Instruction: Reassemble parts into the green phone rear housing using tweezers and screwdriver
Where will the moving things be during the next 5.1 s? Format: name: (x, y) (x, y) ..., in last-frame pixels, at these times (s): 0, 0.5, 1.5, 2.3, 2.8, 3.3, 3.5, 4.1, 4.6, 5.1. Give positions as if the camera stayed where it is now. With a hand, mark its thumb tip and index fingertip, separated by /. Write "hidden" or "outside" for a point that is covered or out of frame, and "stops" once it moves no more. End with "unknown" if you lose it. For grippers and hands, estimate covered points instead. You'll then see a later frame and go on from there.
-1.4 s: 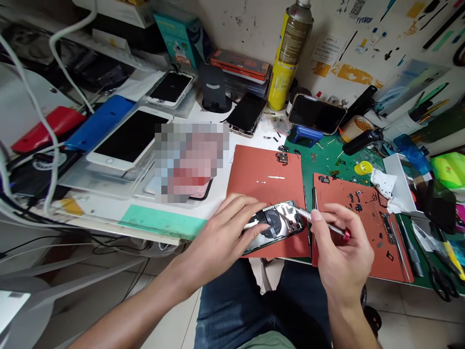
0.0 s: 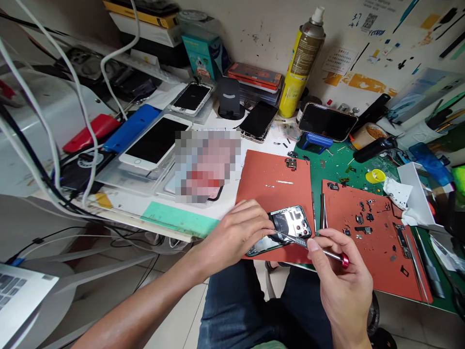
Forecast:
silver precision tool with red cap: (310, 245) (314, 248) (316, 246) (314, 241) (314, 238) (314, 237) (314, 237) (311, 238) (308, 237) (305, 239)
left hand: (272, 229)/(277, 234) (279, 247)/(278, 224) (269, 241)/(284, 217) (270, 241)/(284, 227) (275, 242)/(282, 225) (273, 242)/(281, 223) (275, 242)/(281, 223) (274, 241)/(284, 224) (279, 244)/(286, 225) (276, 242)/(284, 225)
right hand: (311, 241)/(318, 234) (314, 243)/(322, 235) (311, 244)/(323, 235) (306, 239)/(321, 232) (308, 234)/(320, 226) (307, 234)/(320, 225) (307, 234)/(320, 225) (306, 234)/(319, 227) (302, 237)/(315, 227) (299, 233)/(305, 232)

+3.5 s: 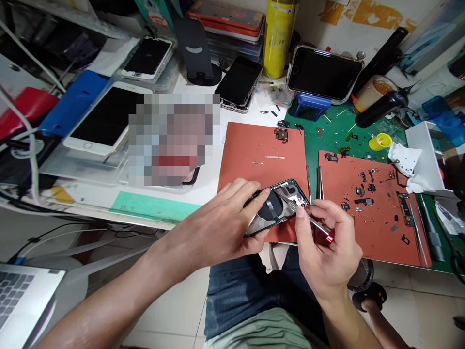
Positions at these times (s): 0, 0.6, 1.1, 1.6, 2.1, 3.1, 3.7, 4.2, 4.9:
silver precision tool with red cap: (307, 215) (304, 217) (300, 217) (297, 219) (302, 221) (301, 220) (301, 219) (299, 218) (304, 193)
right hand: (300, 213)/(314, 202) (298, 213)/(312, 204) (294, 216)/(307, 204) (290, 213)/(295, 211) (294, 213)/(301, 207) (295, 214)/(302, 207) (294, 213)/(300, 206) (294, 210)/(298, 207) (300, 195)/(311, 185)

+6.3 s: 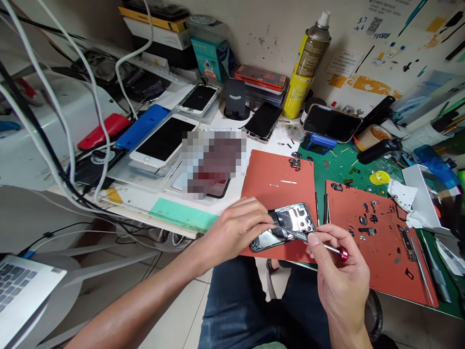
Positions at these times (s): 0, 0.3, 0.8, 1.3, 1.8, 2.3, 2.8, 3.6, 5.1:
silver precision tool with red cap: (311, 240) (311, 240) (311, 241) (326, 245) (314, 243) (310, 240) (310, 238) (305, 239) (309, 244)
left hand: (271, 223)/(277, 228) (270, 224)/(277, 228) (271, 228)/(276, 230) (281, 272)/(281, 216) (279, 262)/(279, 215) (281, 244)/(278, 218) (279, 243)/(278, 220) (282, 241)/(281, 216) (275, 224)/(275, 229)
right hand: (313, 236)/(318, 230) (310, 236)/(317, 230) (308, 241)/(316, 230) (320, 240)/(333, 235) (304, 240)/(319, 233) (302, 237)/(317, 230) (302, 236)/(316, 229) (295, 237)/(305, 228) (307, 240)/(317, 233)

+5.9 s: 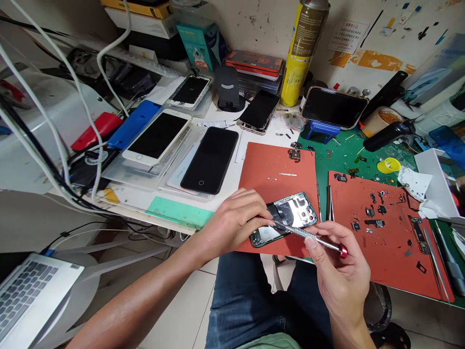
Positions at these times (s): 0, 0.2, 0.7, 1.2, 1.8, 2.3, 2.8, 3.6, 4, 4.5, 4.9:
left hand: (273, 219)/(274, 224) (274, 219)/(274, 224) (277, 227)/(274, 221) (276, 244)/(277, 212) (265, 234)/(281, 215) (269, 235)/(278, 218) (272, 235)/(278, 217) (273, 236)/(278, 218) (269, 235)/(277, 219) (273, 235)/(277, 216) (277, 236)/(278, 210)
right hand: (309, 240)/(317, 226) (310, 240)/(318, 227) (309, 240)/(317, 227) (309, 238)/(321, 228) (301, 236)/(313, 224) (300, 235)/(311, 223) (300, 232)/(311, 224) (297, 225)/(300, 225) (295, 229)/(299, 227) (297, 230)/(299, 228) (297, 226)/(303, 227)

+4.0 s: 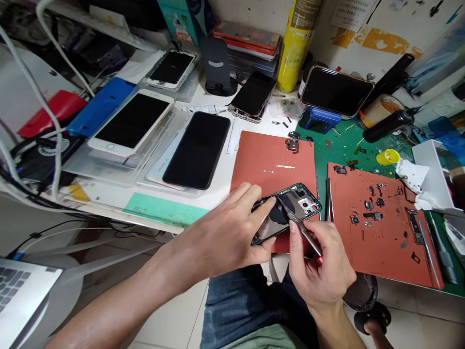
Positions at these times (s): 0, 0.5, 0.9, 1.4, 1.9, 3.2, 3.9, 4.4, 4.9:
silver precision tool with red cap: (302, 230) (303, 231) (303, 231) (304, 232) (305, 232) (306, 226) (304, 224) (318, 231) (313, 226)
left hand: (266, 233)/(275, 215) (271, 233)/(274, 212) (275, 234)/(276, 206) (269, 229)/(275, 212) (266, 231)/(275, 213) (268, 233)/(273, 214) (272, 232)/(272, 214) (259, 234)/(276, 219) (264, 230)/(278, 213)
right hand: (295, 226)/(300, 225) (297, 227)/(300, 225) (296, 222)/(304, 224) (300, 224)/(305, 222) (300, 225)/(306, 219) (300, 221)/(304, 215) (300, 216)/(303, 214) (312, 224)/(323, 218) (307, 217)/(316, 213)

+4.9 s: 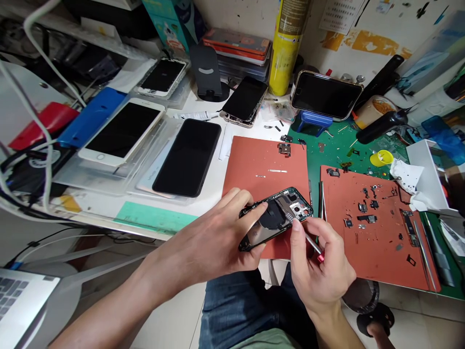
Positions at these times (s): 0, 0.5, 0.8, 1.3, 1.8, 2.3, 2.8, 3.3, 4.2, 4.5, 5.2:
silver precision tool with red cap: (303, 233) (298, 230) (298, 232) (303, 235) (305, 235) (311, 233) (310, 234) (307, 233) (312, 234) (324, 235) (315, 229)
left hand: (255, 237)/(269, 219) (262, 239)/(266, 225) (260, 238)/(268, 226) (259, 239)/(266, 224) (254, 239)/(265, 222) (242, 242)/(266, 225) (251, 242)/(277, 223) (252, 240)/(274, 224) (251, 239)/(276, 224) (253, 240)/(278, 222) (252, 241)/(273, 228)
right hand: (298, 223)/(305, 219) (292, 228)/(297, 222) (293, 230)/(291, 225) (297, 220)/(295, 221) (297, 222)/(300, 220) (304, 225)/(313, 221) (300, 226)/(307, 222) (299, 229)/(299, 222) (300, 222)/(302, 220) (316, 225)/(322, 223) (307, 223)/(308, 221)

